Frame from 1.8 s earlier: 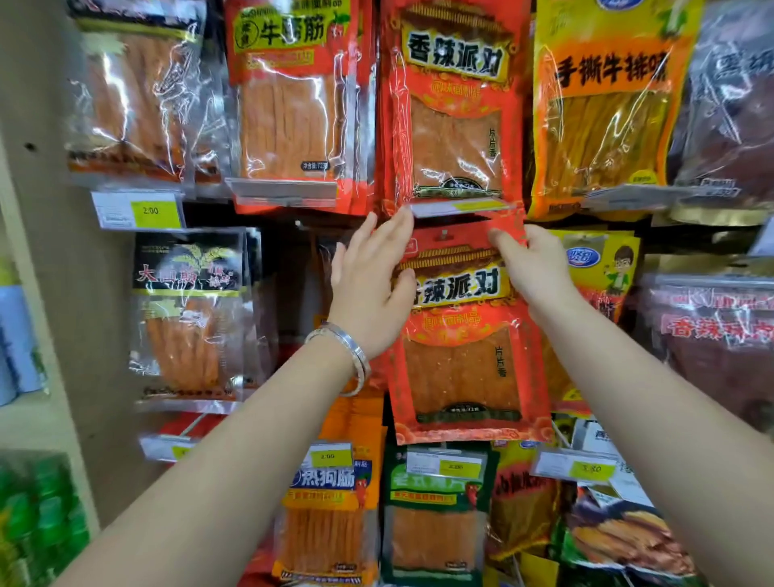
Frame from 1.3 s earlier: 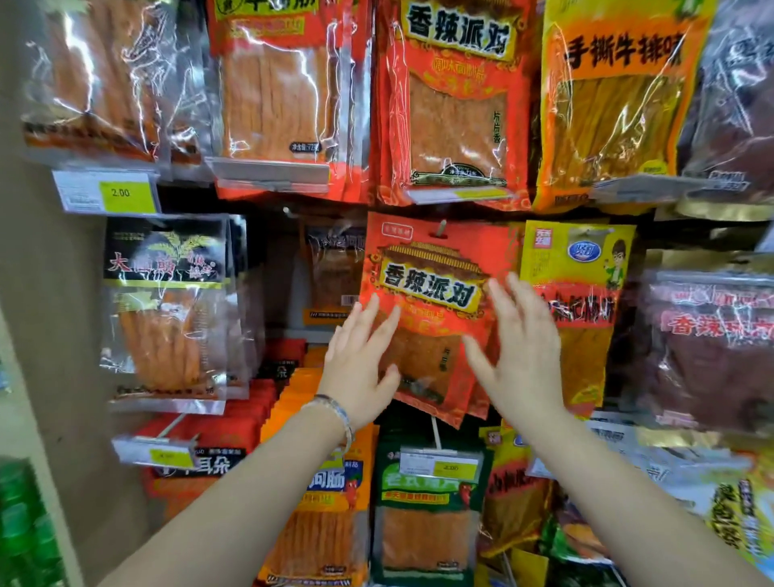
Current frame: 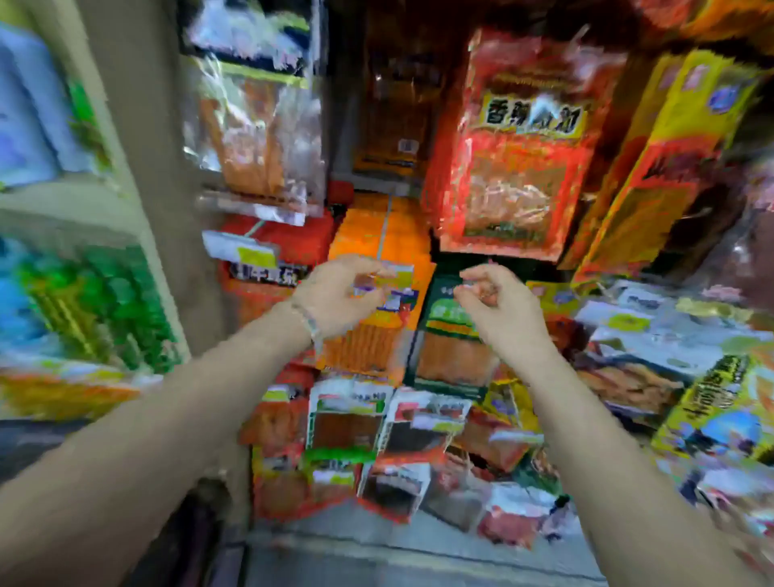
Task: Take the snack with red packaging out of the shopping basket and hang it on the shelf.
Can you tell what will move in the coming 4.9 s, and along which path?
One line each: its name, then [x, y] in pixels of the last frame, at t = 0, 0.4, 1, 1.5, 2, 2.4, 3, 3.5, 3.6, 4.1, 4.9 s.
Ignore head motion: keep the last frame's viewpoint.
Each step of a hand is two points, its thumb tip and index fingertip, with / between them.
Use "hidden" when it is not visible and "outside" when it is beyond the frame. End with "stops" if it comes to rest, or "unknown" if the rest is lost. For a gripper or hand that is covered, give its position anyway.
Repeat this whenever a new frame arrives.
red snack packet: hidden outside outside outside [12, 581] outside outside outside outside [141, 514] [384, 216]
red snack packet: hidden hidden outside outside outside [7, 569] [7, 568] [34, 499] [69, 497] outside [547, 194]
left hand: [386, 292]/[389, 280] [99, 550]/[107, 554] outside outside outside outside outside outside outside [70, 441]/[94, 458] [351, 126]/[331, 169]
right hand: [456, 291]/[456, 280] [225, 534]/[217, 518] outside/[26, 585] [25, 575]/[95, 586] [38, 574]/[57, 583] [37, 558]/[59, 567] [11, 580]/[69, 568] [79, 504]/[59, 544] [114, 510]/[103, 550] [421, 541]/[402, 556] [644, 108]/[628, 118]

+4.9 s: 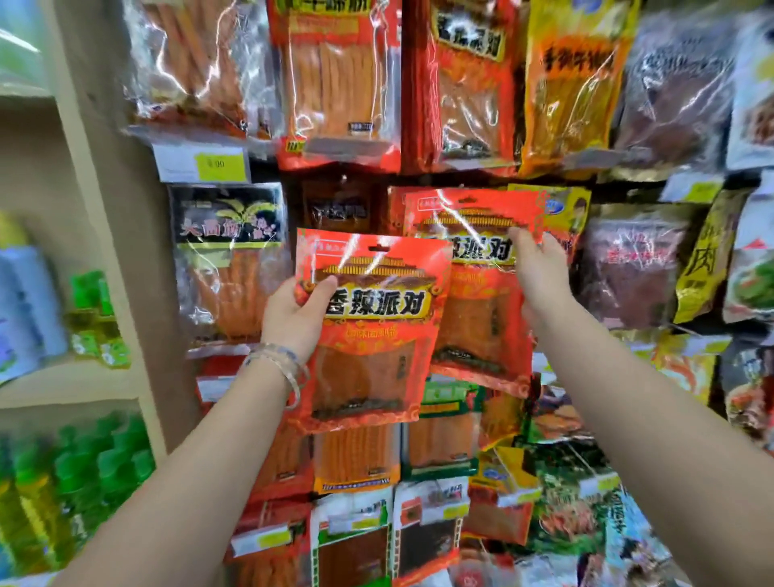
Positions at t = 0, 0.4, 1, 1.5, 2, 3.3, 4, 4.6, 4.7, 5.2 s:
red snack packet: [365, 329] [388, 303] [455, 283] [498, 245] [480, 254] [435, 249] stops
red snack packet: [474, 290] [473, 269] [454, 195] hidden hidden hidden hidden hidden hidden hidden
left hand: [331, 274]/[318, 305] [353, 252]/[352, 271] [417, 236]/[419, 249] [464, 209]/[451, 158] [448, 244]/[441, 192] [393, 341]/[402, 330] outside outside outside outside
right hand: [510, 230]/[504, 237] [497, 216]/[491, 229] [490, 223]/[479, 237] [509, 177]/[501, 195] [497, 216]/[522, 199] [439, 332]/[436, 327] outside outside outside outside

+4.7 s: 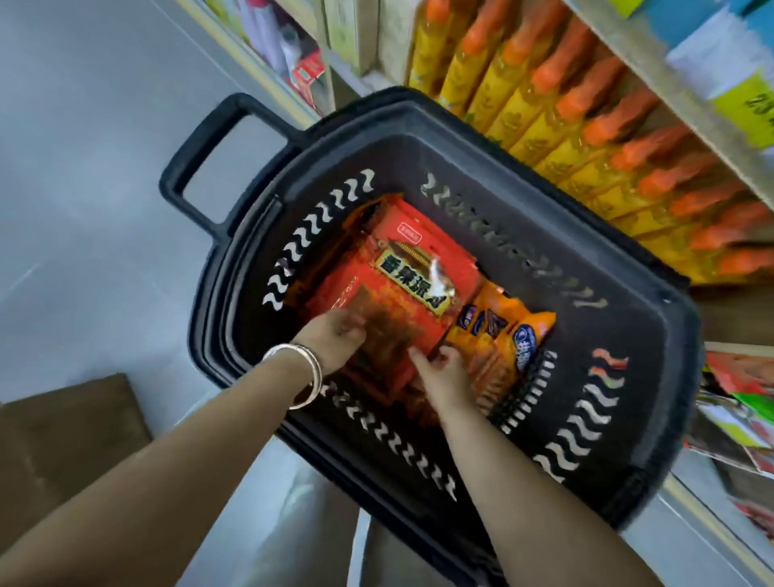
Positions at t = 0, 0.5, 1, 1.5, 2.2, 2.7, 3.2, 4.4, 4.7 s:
red snack packet: [393, 303] [434, 328] [364, 295] [343, 300] [657, 504] hidden hidden hidden hidden
red snack packet: hidden [367, 271] [367, 271] [434, 308] outside hidden hidden hidden hidden
left hand: [363, 329]/[365, 322] [360, 326]/[349, 307] [334, 286]/[318, 289] [327, 306]/[327, 287] [633, 445]/[589, 396] unknown
right hand: [413, 343]/[431, 347] [455, 345]/[465, 345] [425, 288]/[426, 295] [432, 317]/[449, 328] outside unknown

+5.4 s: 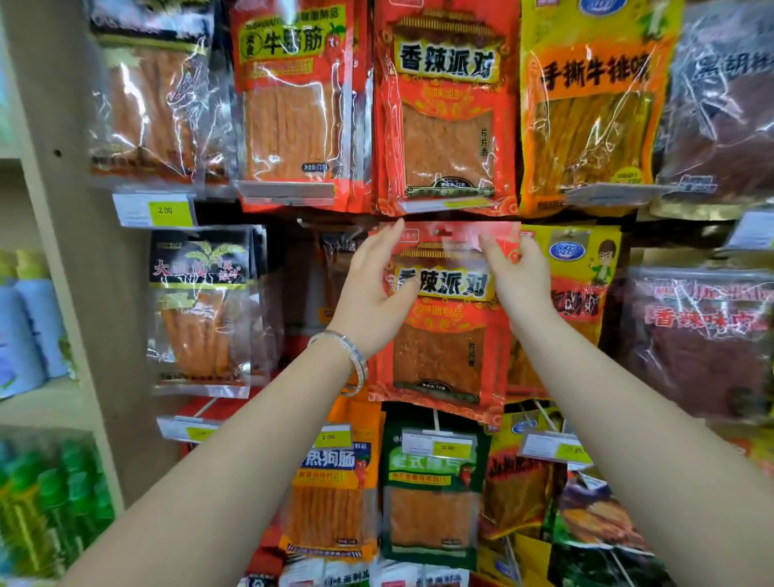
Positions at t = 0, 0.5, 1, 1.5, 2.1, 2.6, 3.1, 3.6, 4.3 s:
red snack packet: [443, 317] [422, 307] [414, 295] [372, 345] stops
left hand: [413, 274]/[402, 218] [396, 377]/[396, 327] [402, 375]/[404, 332] [246, 536]/[259, 523] outside outside outside outside outside
right hand: [484, 231]/[493, 239] [445, 374]/[448, 324] [443, 354]/[444, 312] [336, 542]/[333, 525] outside outside outside outside outside

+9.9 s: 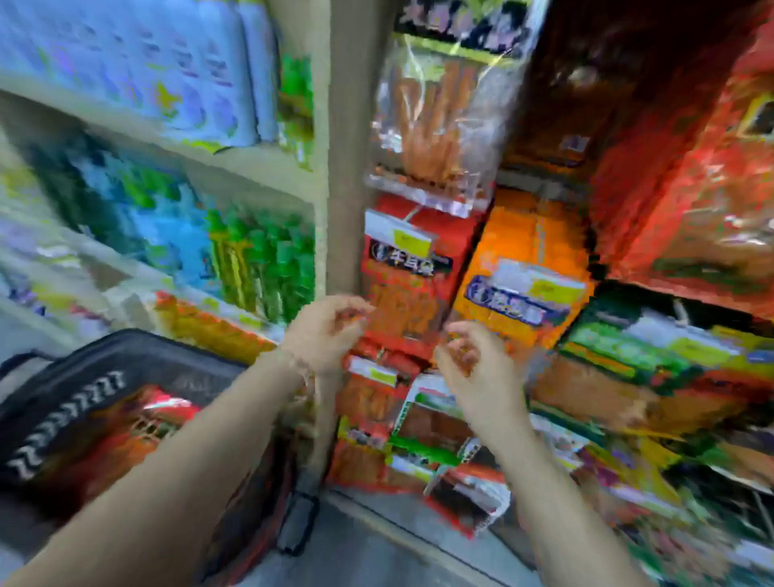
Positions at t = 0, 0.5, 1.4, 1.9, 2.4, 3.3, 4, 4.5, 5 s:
red snack packet: [133, 442] [133, 442] [133, 433] [134, 433] [75, 423] [77, 397] [252, 371] [420, 239] [555, 188]
red snack packet: hidden hidden hidden [109, 417] [156, 450] [170, 430] [342, 516] [618, 344] outside
left hand: [361, 322]/[370, 313] [87, 495]/[93, 490] [108, 461]/[113, 463] [92, 434]/[91, 439] [65, 438]/[56, 444] [67, 403]/[57, 427] [237, 326]/[225, 357] [410, 125]/[402, 163] [563, 55]/[565, 94]
right hand: [434, 351]/[439, 331] [167, 498]/[177, 486] [155, 461]/[178, 470] [155, 443]/[156, 437] [172, 444]/[175, 459] [167, 437]/[167, 453] [433, 501]/[412, 507] outside outside

